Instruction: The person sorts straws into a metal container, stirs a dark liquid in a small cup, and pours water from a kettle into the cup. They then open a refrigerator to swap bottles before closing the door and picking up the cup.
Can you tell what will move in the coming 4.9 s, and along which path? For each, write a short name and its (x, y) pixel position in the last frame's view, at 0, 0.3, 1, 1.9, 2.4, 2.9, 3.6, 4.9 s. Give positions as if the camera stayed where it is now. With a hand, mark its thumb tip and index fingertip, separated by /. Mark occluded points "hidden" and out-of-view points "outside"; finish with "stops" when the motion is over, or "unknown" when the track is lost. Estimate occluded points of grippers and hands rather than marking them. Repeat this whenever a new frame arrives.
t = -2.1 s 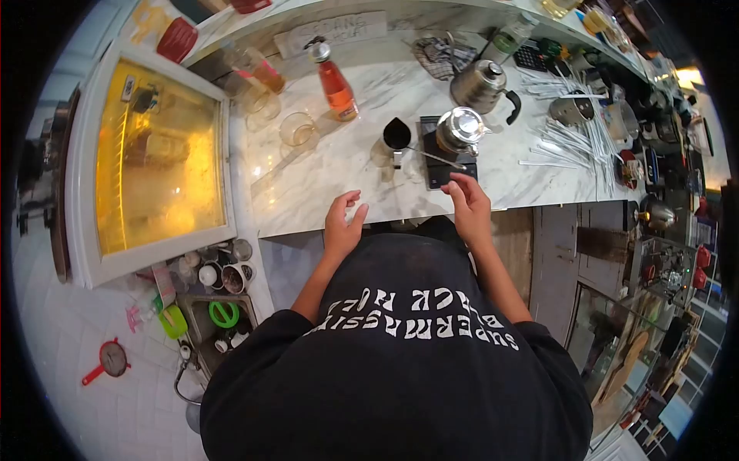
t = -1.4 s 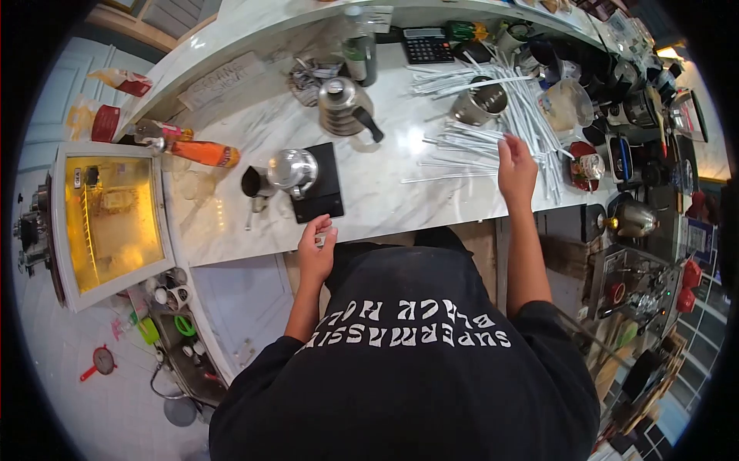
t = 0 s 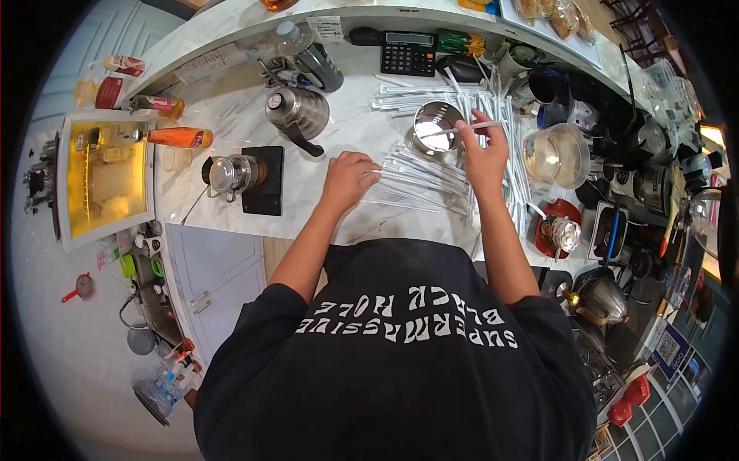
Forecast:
white paper-wrapped straw: (409, 179) (395, 182) (421, 115) (473, 125) (473, 125) hidden hidden hidden
white paper-wrapped straw: hidden hidden hidden (484, 215) (553, 156) (471, 143) (473, 135) hidden
white paper-wrapped straw: hidden hidden hidden hidden (407, 208) (376, 186) (422, 113) hidden
left hand: (375, 178)/(376, 169) (371, 182)/(370, 175) (412, 127)/(404, 83) (419, 188)/(421, 182) (380, 218)/(380, 210) (363, 194)/(357, 188) (423, 112)/(409, 91) (456, 115)/(452, 102)
right hand: (459, 125)/(470, 114) (490, 147)/(497, 137) (514, 163)/(517, 154) (483, 174)/(489, 176) (505, 152)/(504, 149) (485, 146)/(492, 136) (498, 169)/(500, 160) (478, 164)/(481, 157)

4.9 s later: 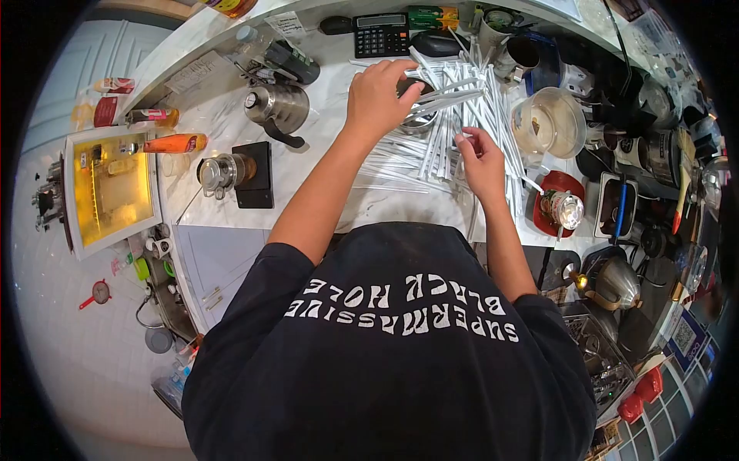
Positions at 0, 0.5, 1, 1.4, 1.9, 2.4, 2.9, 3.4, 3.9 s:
white paper-wrapped straw: hidden hidden hidden hidden (474, 193) (475, 199) (500, 81) (451, 103) hidden
white paper-wrapped straw: hidden hidden hidden hidden hidden (395, 165) (312, 137) (373, 74) hidden
left hand: (421, 88)/(415, 75) (427, 99)/(426, 87) (393, 113)/(385, 98) (392, 157)/(394, 145) (401, 161)/(401, 152) (374, 164)/(371, 158) (276, 133)/(274, 126) (362, 54)/(353, 40) (371, 108)/(353, 91)
right hand: (456, 138)/(461, 131) (455, 80)/(455, 88) (457, 117)/(462, 115) (438, 141)/(449, 142) (458, 148)/(464, 152) (476, 154)/(476, 158) (456, 107)/(461, 103) (475, 120)/(490, 108) (457, 140)/(464, 138)

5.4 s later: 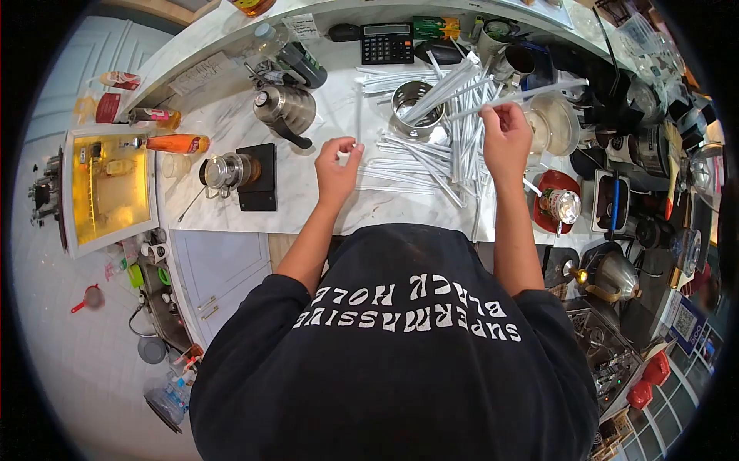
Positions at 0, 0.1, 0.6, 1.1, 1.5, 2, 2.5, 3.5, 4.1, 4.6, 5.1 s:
round metal coffee filter lid: (217, 172) (217, 172) (217, 172) (217, 172) (217, 172) (217, 172) (217, 172) (223, 164) (290, 182) stops
white paper-wrapped straw: (517, 97) (504, 86) (457, 95) hidden hidden hidden hidden hidden hidden hidden hidden
white paper-wrapped straw: (358, 119) (341, 100) (418, 70) hidden hidden hidden hidden hidden hidden hidden hidden
bunch of white wrapped straws: (440, 90) (440, 90) (440, 90) (441, 88) (434, 80) (428, 77) stops
left hand: (362, 147)/(356, 143) (355, 135)/(347, 132) (410, 98)/(403, 87) (407, 96)/(403, 84) (406, 99)/(404, 87) (364, 155)/(358, 141) (269, 226)/(267, 217) (213, 226)/(214, 215) (220, 234)/(220, 225) (207, 219)/(205, 210) (213, 197)/(214, 196)
right hand: (485, 106)/(486, 107) (470, 99)/(471, 99) (465, 117)/(486, 104) (445, 75)/(458, 76) (435, 66)/(444, 74) (461, 86)/(469, 87) (311, 166)/(319, 155) (210, 181)/(215, 153) (285, 195)/(285, 173) (210, 217)/(207, 201) (189, 205)/(190, 199)

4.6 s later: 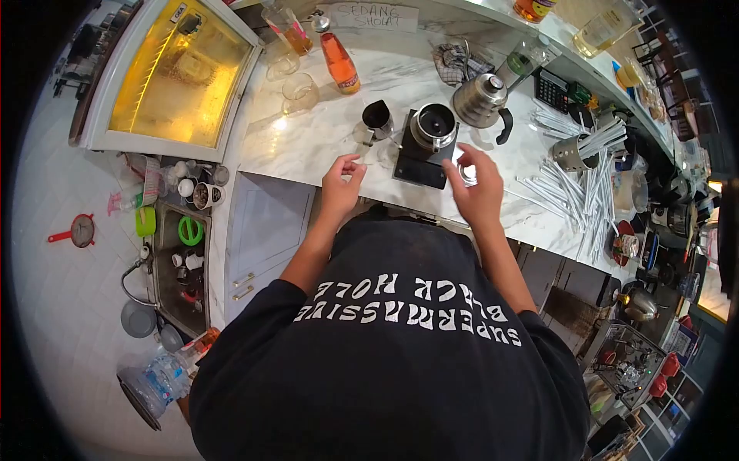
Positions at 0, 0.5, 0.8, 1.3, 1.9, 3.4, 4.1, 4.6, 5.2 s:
long metal bar spoon: (373, 134) (396, 138) (420, 149) (482, 172) (465, 159) (478, 151) (488, 142) (497, 135) (491, 140)
left hand: (365, 168)/(360, 156) (371, 146)/(365, 145) (358, 148)/(356, 139) (374, 135)/(376, 120) (380, 143)/(385, 130) (404, 149)/(405, 136) (427, 154)/(423, 146) (434, 152)/(429, 148) (435, 155)/(432, 153)
right hand: (447, 164)/(460, 145) (388, 137)/(388, 131) (433, 155)/(424, 147) (507, 194)/(496, 180) (469, 165)/(470, 160) (477, 152)/(478, 147) (489, 142)/(488, 139) (501, 139)/(499, 134) (493, 144)/(489, 139)

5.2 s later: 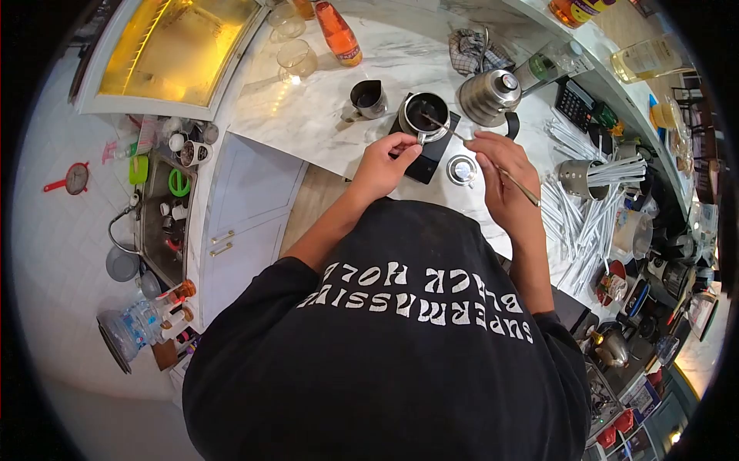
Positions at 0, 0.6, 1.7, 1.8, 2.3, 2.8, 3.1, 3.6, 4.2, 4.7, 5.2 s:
long metal bar spoon: (477, 150) (483, 153) (483, 146) (481, 151) (484, 146) (488, 139) (483, 145) (490, 138) (480, 149) (487, 146) (485, 157)
right hand: (477, 155)/(473, 149) (483, 160)/(479, 150) (482, 150)/(480, 143) (480, 154)/(476, 147) (478, 147)/(476, 141) (488, 143)/(482, 137) (484, 149)/(479, 142) (491, 142)/(487, 137) (476, 150)/(471, 143) (489, 150)/(482, 145) (486, 158)/(482, 154)

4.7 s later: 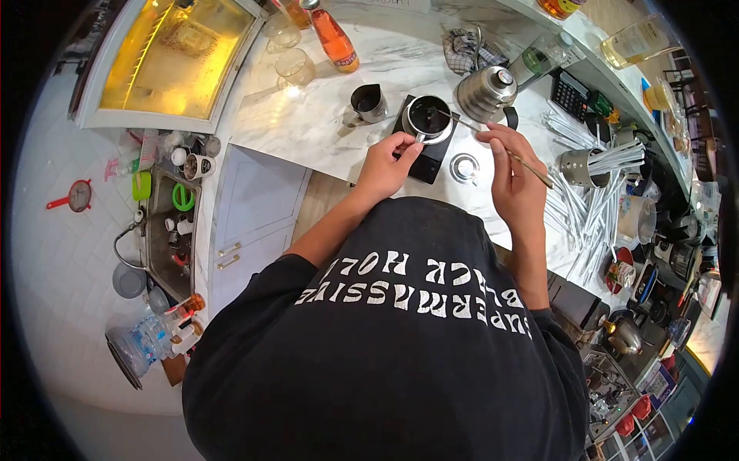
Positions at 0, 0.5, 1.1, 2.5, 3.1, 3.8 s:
long metal bar spoon: (490, 139) (488, 150) (494, 146) (446, 158) (433, 160) (433, 161)
right hand: (491, 143)/(485, 138) (490, 151)/(485, 147) (492, 148)/(490, 143) (441, 158)/(445, 156) (425, 160)/(430, 157) (427, 164)/(431, 160)

